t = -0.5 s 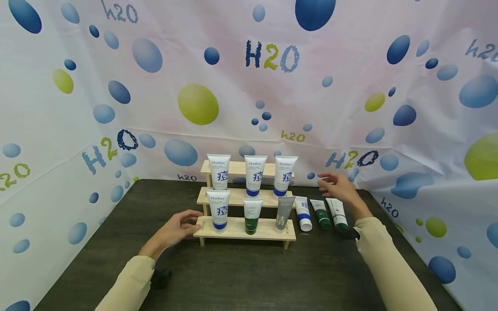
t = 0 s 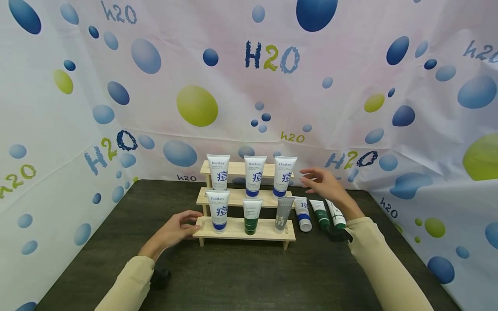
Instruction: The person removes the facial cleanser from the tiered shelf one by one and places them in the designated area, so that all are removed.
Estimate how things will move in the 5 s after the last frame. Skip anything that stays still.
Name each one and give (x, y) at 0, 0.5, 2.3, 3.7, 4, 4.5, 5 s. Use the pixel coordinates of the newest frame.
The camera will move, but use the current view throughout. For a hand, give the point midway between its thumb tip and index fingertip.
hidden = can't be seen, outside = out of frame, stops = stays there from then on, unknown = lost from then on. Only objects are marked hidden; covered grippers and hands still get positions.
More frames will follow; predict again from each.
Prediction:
white and blue facial cleanser tube: (283, 175) (283, 175) (283, 176) (303, 172) (308, 174) (317, 174) (325, 178)
right hand: (300, 177) (289, 180) (283, 180) (302, 174) (308, 175) (315, 176) (324, 179)

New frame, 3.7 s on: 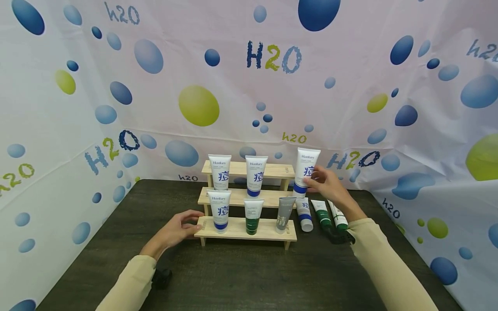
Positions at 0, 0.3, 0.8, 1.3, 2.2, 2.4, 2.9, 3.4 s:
white and blue facial cleanser tube: (304, 172) (310, 174) (318, 174) (326, 178) (345, 182) (349, 185) (359, 192) (365, 204)
right hand: (303, 175) (309, 175) (317, 177) (325, 179) (345, 185) (349, 188) (361, 195) (367, 206)

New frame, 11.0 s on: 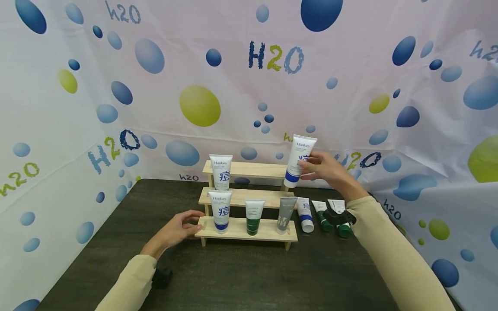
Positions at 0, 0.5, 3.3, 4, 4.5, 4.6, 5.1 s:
white and blue facial cleanser tube: (298, 161) (321, 166) (384, 223) stops
right hand: (298, 158) (321, 164) (391, 220) (395, 222) (396, 222) (395, 222) (397, 212)

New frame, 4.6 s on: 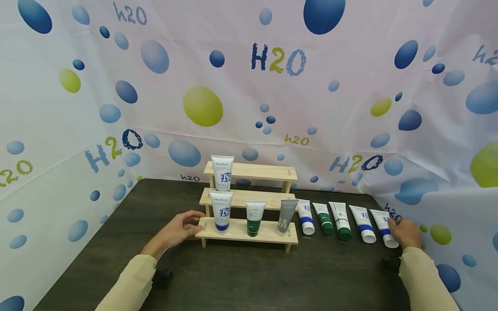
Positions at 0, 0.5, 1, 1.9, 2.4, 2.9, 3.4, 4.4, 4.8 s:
white and blue facial cleanser tube: (223, 175) (223, 175) (223, 175) (223, 175) (223, 175) (223, 175) (223, 175) (228, 171) (243, 157)
right hand: (396, 226) (399, 215) (352, 177) (284, 164) (262, 164) (240, 165) (228, 177) (227, 171) (243, 156)

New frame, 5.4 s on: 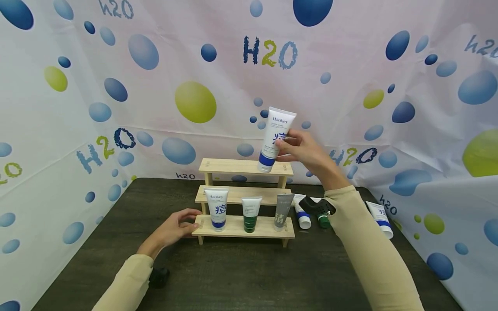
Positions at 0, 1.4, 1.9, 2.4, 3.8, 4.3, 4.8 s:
white and blue facial cleanser tube: (274, 140) (362, 204) (379, 229) (378, 241) (375, 261) (380, 262) (385, 264)
right hand: (274, 139) (366, 198) (383, 220) (380, 230) (376, 253) unknown

